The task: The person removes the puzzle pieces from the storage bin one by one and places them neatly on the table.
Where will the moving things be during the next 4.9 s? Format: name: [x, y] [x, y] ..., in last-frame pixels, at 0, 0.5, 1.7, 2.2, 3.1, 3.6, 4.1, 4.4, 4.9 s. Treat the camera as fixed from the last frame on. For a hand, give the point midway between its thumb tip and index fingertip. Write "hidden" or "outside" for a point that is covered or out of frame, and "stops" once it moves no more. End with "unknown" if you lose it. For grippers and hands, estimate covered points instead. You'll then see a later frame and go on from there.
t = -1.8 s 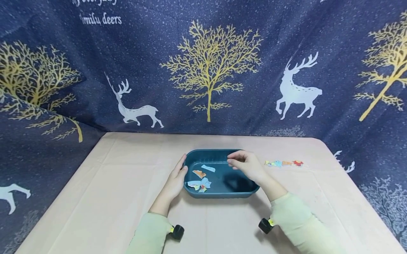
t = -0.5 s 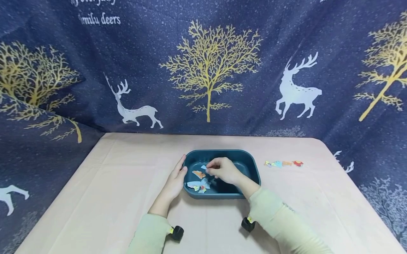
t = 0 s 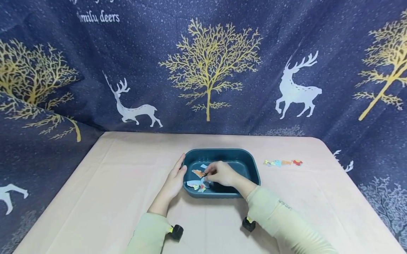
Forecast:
long multicolored puzzle piece: [201, 186] [201, 186] [202, 178] [212, 172] [241, 163] [257, 164] [270, 163] [274, 164] [285, 164]
right hand: [203, 177] [202, 181] [206, 171] [218, 163] [250, 157] [265, 158] [279, 159] [284, 160] [295, 160]

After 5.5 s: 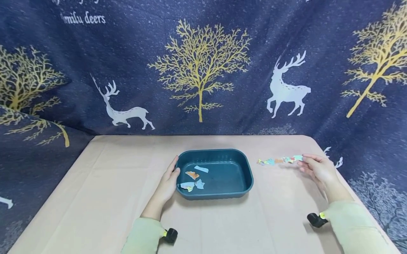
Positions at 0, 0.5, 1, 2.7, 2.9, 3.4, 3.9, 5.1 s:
long multicolored puzzle piece: [293, 159] [303, 160] stops
right hand: [302, 157] [313, 156] [317, 157] [314, 155] [305, 154] [292, 151] [277, 151] [235, 153]

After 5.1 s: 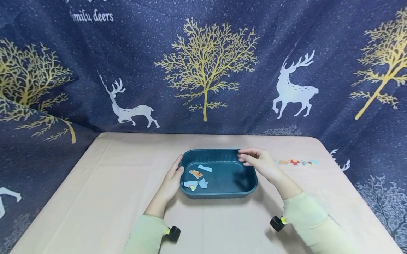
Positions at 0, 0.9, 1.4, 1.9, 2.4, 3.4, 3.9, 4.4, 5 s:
small star-like light blue puzzle piece: [203, 183] [203, 183] [203, 183] [203, 183] [203, 183] [206, 177] [217, 169] [234, 163] [259, 155]
right hand: [240, 154] [206, 163] [202, 170] [202, 178] [203, 183] [206, 175] [218, 167] [235, 160] [262, 152]

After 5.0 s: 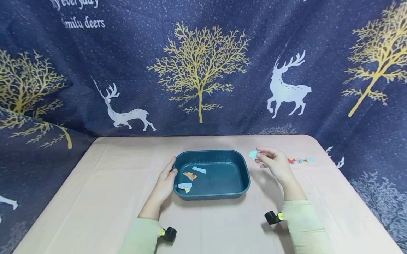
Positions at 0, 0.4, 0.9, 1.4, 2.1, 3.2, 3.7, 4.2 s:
small star-like light blue puzzle piece: [254, 155] [258, 157] [260, 163] [259, 166] [259, 167] hidden hidden [259, 168]
right hand: [257, 151] [262, 156] [264, 162] [263, 165] [266, 164] [248, 156] [226, 161] [206, 166]

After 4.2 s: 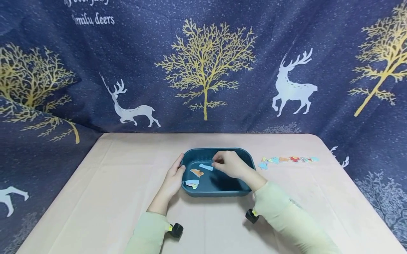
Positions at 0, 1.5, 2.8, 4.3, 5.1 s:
narrow light blue strip puzzle piece: [206, 167] [206, 169] [215, 166] [236, 159] [257, 155]
right hand: [211, 163] [210, 169] [219, 165] [242, 161] [262, 156]

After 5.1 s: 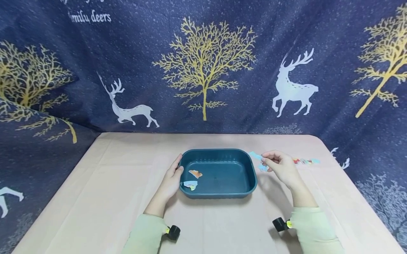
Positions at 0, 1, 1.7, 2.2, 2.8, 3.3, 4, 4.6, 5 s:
narrow light blue strip puzzle piece: [256, 156] [274, 163] [274, 166] [274, 166] [273, 166] [273, 167] [271, 168] [271, 168] hidden
right hand: [261, 157] [280, 159] [281, 161] [284, 161] [286, 160] [285, 160] [283, 159] [263, 151] [243, 152]

